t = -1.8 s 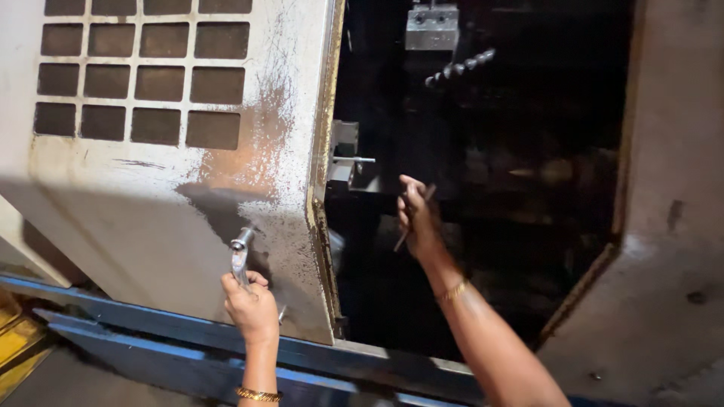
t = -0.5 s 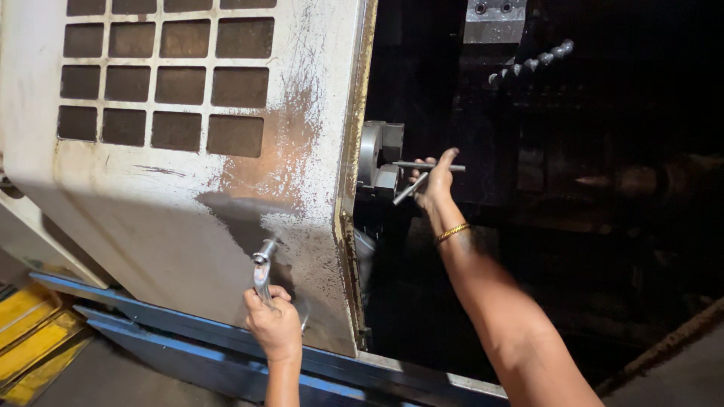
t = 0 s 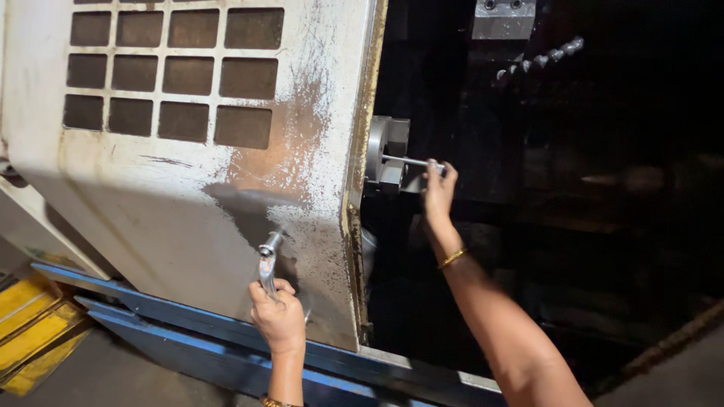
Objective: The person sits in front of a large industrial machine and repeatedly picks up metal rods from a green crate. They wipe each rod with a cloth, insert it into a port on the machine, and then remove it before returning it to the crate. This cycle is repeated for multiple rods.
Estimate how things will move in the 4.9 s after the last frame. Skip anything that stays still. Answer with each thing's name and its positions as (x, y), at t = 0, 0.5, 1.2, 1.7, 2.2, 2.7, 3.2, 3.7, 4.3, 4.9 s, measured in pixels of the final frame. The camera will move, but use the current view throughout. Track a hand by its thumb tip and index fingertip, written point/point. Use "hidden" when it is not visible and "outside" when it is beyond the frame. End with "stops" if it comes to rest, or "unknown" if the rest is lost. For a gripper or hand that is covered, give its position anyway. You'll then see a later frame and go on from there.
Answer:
sliding machine door with window grid: (208, 162) (208, 162) (208, 162) (208, 162) (208, 162) (208, 162) (208, 162) (208, 162) (223, 160) (251, 160)
steel rod: (412, 162) (405, 161) (414, 163) (416, 163) (418, 163) (423, 164) (433, 177) (433, 177) (433, 177) hidden
steel rod: (438, 170) (405, 173) (405, 178) (405, 180) (405, 180) (405, 182) (426, 214) outside hidden (575, 290)
left hand: (275, 290)/(275, 286) (276, 289)/(276, 283) (277, 283)/(278, 278) (275, 286)/(275, 280) (273, 286)/(273, 280) (273, 281)/(271, 280) (275, 275)/(272, 269) (285, 271)/(283, 273) (299, 280)/(296, 274) (328, 274)/(326, 278)
right hand: (429, 158)/(448, 158) (386, 167)/(434, 154) (384, 174)/(435, 150) (384, 177)/(433, 150) (384, 178)/(433, 150) (383, 180)/(437, 148) (408, 220)/(417, 212) outside unknown

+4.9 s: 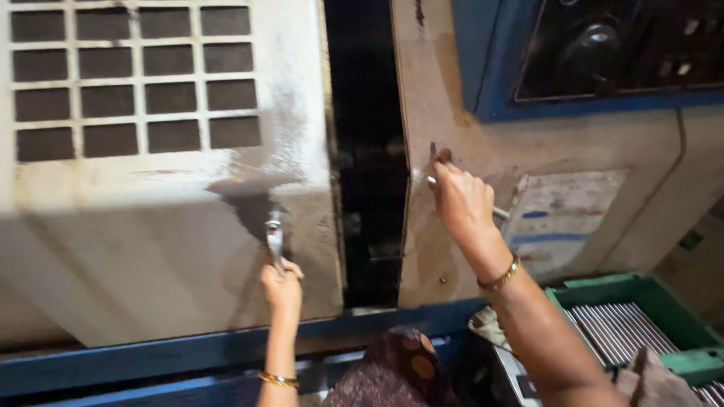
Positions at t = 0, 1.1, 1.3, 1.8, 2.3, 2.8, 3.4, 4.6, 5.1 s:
sliding machine door with window grid: (208, 172) (180, 170) (177, 176) stops
steel rod: (466, 197) (392, 280) (422, 268) (378, 350) (380, 356) (379, 360) (404, 360) (489, 392) (390, 342)
small black gauge plate: (528, 388) (528, 388) (528, 388) (528, 388) (528, 388) (528, 388) (528, 388) hidden (384, 351)
left hand: (290, 263)/(290, 266) (328, 285)/(322, 268) (334, 342)/(310, 320) (356, 363)/(356, 346) (385, 362)/(374, 349) (384, 354)/(379, 352) (399, 347)/(404, 350) (425, 360)/(431, 358) (372, 338)/(390, 336)
right hand: (434, 183)/(436, 169) (384, 291)/(392, 270) (429, 268)/(431, 285) (386, 362)/(382, 343) (378, 366)/(373, 353) (379, 359)/(377, 355) (400, 365)/(398, 359) (482, 399)/(497, 403) (383, 355)/(384, 351)

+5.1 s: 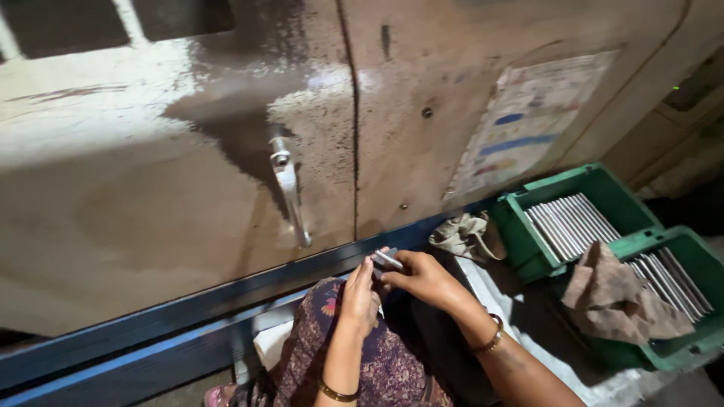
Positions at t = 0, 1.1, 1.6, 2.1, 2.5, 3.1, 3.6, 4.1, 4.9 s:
steel rod: (390, 261) (366, 289) (368, 289) (366, 287) (364, 290) (370, 284) (370, 285) (376, 283) (367, 286)
small black gauge plate: (381, 269) (358, 290) stops
left hand: (367, 259)/(385, 253) (350, 261)/(360, 275) stops
right hand: (386, 276)/(384, 270) (372, 293)/(377, 296) (375, 291)/(384, 299) (371, 293)/(371, 285) (372, 292)/(373, 298) (380, 288)/(377, 284) (377, 289)/(376, 288) (376, 290)/(379, 285) (372, 287)/(380, 294)

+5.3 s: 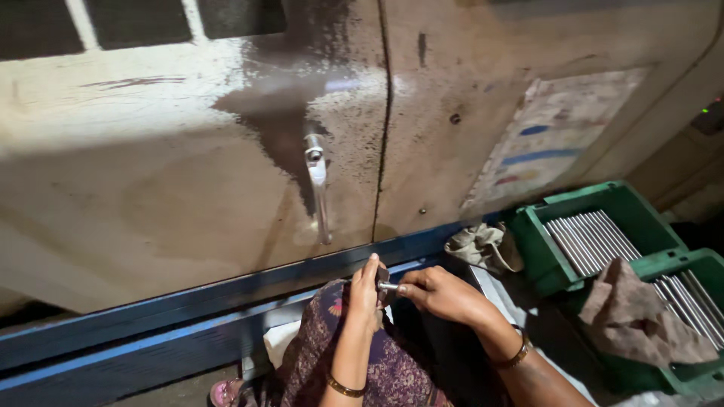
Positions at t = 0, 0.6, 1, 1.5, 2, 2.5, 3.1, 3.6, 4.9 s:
steel rod: (391, 287) (481, 251) (508, 279) (511, 252) (583, 226) (576, 239) hidden hidden hidden
small black gauge plate: (382, 285) (472, 276) (503, 293) stops
cream cloth rag: (483, 245) (483, 245) (483, 245) (483, 245) (483, 245) (483, 245) (477, 241) (404, 287) (401, 258)
left hand: (372, 256)/(382, 272) (461, 265)/(471, 266) (476, 289)/(477, 284) (468, 287)/(473, 283) (461, 285)/(468, 282) (461, 283)/(468, 281) (429, 274)/(434, 269) (387, 270)/(388, 256) (399, 251)/(397, 236)
right hand: (400, 290)/(405, 300) (473, 270)/(478, 259) (504, 294)/(508, 286) (513, 265)/(508, 260) (582, 229)/(581, 219) (570, 232)/(569, 215) (494, 240)/(499, 241) (440, 244)/(432, 233) (389, 276)/(380, 277)

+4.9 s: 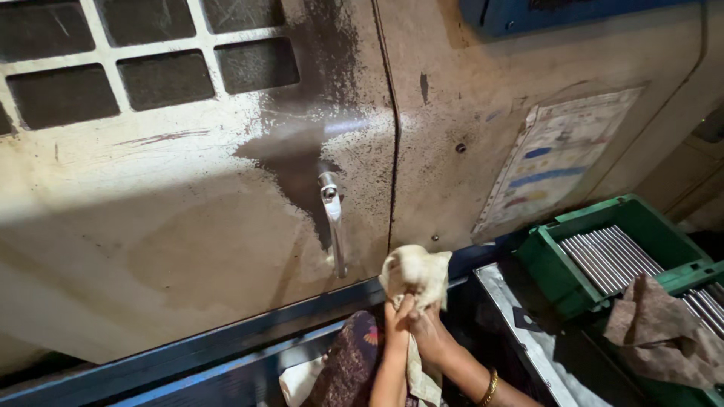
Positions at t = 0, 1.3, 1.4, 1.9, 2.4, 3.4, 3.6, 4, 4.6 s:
cream cloth rag: (415, 288) (419, 297) (419, 297) (434, 295) (492, 273) (500, 263) stops
pinkish-brown cloth rag: (663, 333) (663, 333) (663, 333) (663, 333) (663, 333) (663, 333) (663, 333) (679, 344) (452, 316)
left hand: (412, 281)/(409, 266) (427, 286)/(419, 270) (421, 284)/(417, 272) (452, 299)/(436, 269) (456, 312)/(446, 285) (455, 311)/(455, 292) (459, 312)/(460, 294) (460, 312)/(461, 296) (433, 305)/(433, 286)
right hand: (404, 307)/(395, 310) (418, 293)/(415, 257) (417, 292)/(421, 253) (455, 288)/(431, 269) (514, 238)/(492, 245) (557, 251)/(560, 246) (615, 278)/(666, 260) (628, 308)/(647, 289) (622, 262)/(627, 242)

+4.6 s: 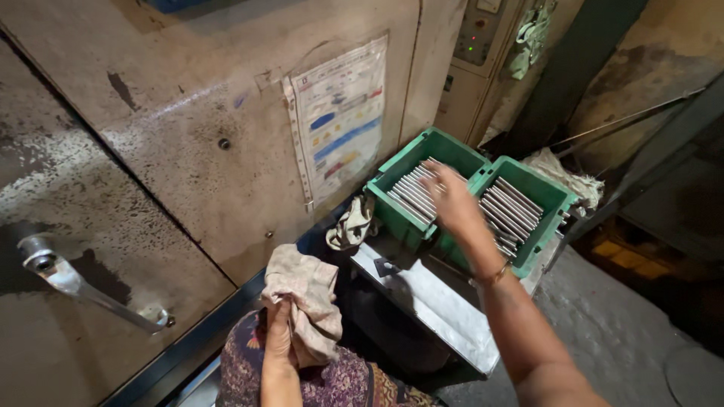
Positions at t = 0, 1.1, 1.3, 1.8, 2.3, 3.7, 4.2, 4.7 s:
steel rod: hidden (221, 323) (163, 389) (235, 386) (151, 403) hidden (255, 326) (229, 330)
pinkish-brown cloth rag: (303, 301) (282, 327) (233, 380) outside (216, 398) (252, 377) (380, 224) (484, 213)
left hand: (292, 295)/(294, 273) (260, 320)/(270, 310) (202, 371)/(211, 357) outside (194, 389)/(196, 379) (257, 362)/(208, 330) (252, 341)/(250, 327) (257, 332)/(263, 324)
right hand: (427, 190)/(427, 171) (281, 307)/(268, 319) (225, 390)/(218, 373) (282, 363)/(278, 360) (255, 397)/(231, 382) (292, 381)/(250, 317) (404, 216)/(390, 186) (426, 187)/(429, 156)

